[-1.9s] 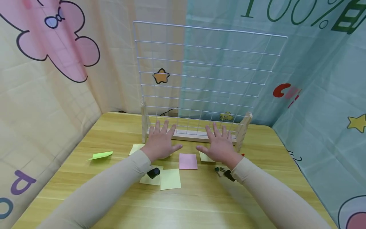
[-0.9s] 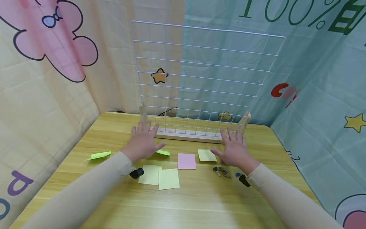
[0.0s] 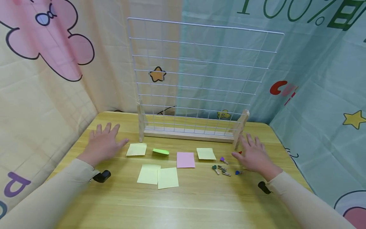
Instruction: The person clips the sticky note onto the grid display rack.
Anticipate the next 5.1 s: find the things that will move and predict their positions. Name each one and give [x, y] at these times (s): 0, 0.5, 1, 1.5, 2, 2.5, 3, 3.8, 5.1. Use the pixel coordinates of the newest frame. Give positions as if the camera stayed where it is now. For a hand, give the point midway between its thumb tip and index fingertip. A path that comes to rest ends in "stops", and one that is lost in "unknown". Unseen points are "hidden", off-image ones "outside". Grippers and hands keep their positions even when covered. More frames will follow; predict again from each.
green sticky note: [99, 155] [99, 155] [99, 155] [100, 157] [100, 158] [99, 159] [99, 159] [100, 155] [127, 140]
left hand: [122, 132] [96, 136] [91, 148] [92, 153] [91, 155] [89, 154] [90, 151] [94, 146] [120, 132]
right hand: [236, 145] [245, 147] [247, 150] [249, 154] [250, 156] [250, 158] [250, 158] [245, 156] [238, 156]

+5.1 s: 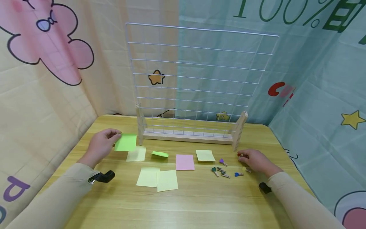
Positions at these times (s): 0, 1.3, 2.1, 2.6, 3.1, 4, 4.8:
green sticky note: [126, 142] [151, 112] [159, 101] [162, 98] stops
red heart clip: [240, 156] [240, 158] [241, 158] [241, 159] [242, 157] [214, 144] [188, 109]
left hand: [119, 135] [143, 105] [151, 93] [153, 91] stops
right hand: [238, 158] [238, 158] [239, 158] [240, 159] [241, 160] [215, 144] [188, 109]

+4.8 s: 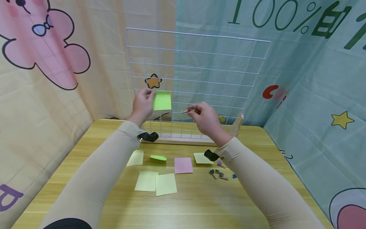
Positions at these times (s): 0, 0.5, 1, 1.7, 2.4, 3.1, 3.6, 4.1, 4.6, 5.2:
red heart clip: [186, 111] [174, 98] [168, 92] [167, 91] stops
right hand: [186, 112] [174, 96] [168, 90] [165, 90] stops

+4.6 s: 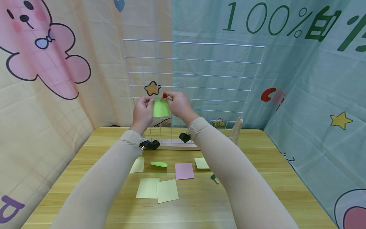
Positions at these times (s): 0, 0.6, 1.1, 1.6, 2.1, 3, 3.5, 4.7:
right hand: [162, 95] [162, 95] [161, 95] [160, 95] [164, 97] [184, 108] [198, 116] [211, 128]

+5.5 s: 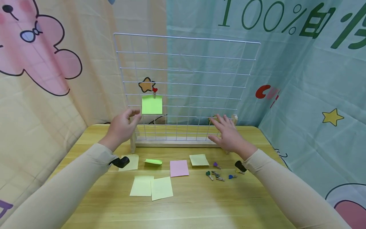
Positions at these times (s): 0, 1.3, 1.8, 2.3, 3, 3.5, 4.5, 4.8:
left hand: [139, 113] [136, 138] [131, 146] [129, 151] [126, 157] [123, 159] stops

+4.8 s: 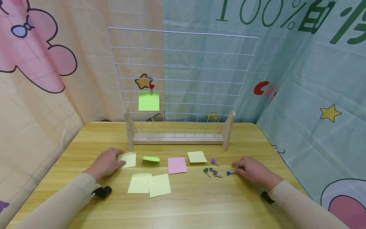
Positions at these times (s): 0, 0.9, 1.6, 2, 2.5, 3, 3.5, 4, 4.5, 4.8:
pale yellow sticky note: [127, 160] [126, 160] [125, 157] [128, 156] [133, 152] [136, 143] [148, 130] [157, 121] [162, 114] [164, 109]
left hand: [122, 159] [122, 158] [120, 150] [119, 149] [123, 146] [128, 136] [140, 125] [150, 115] [154, 109] [156, 104]

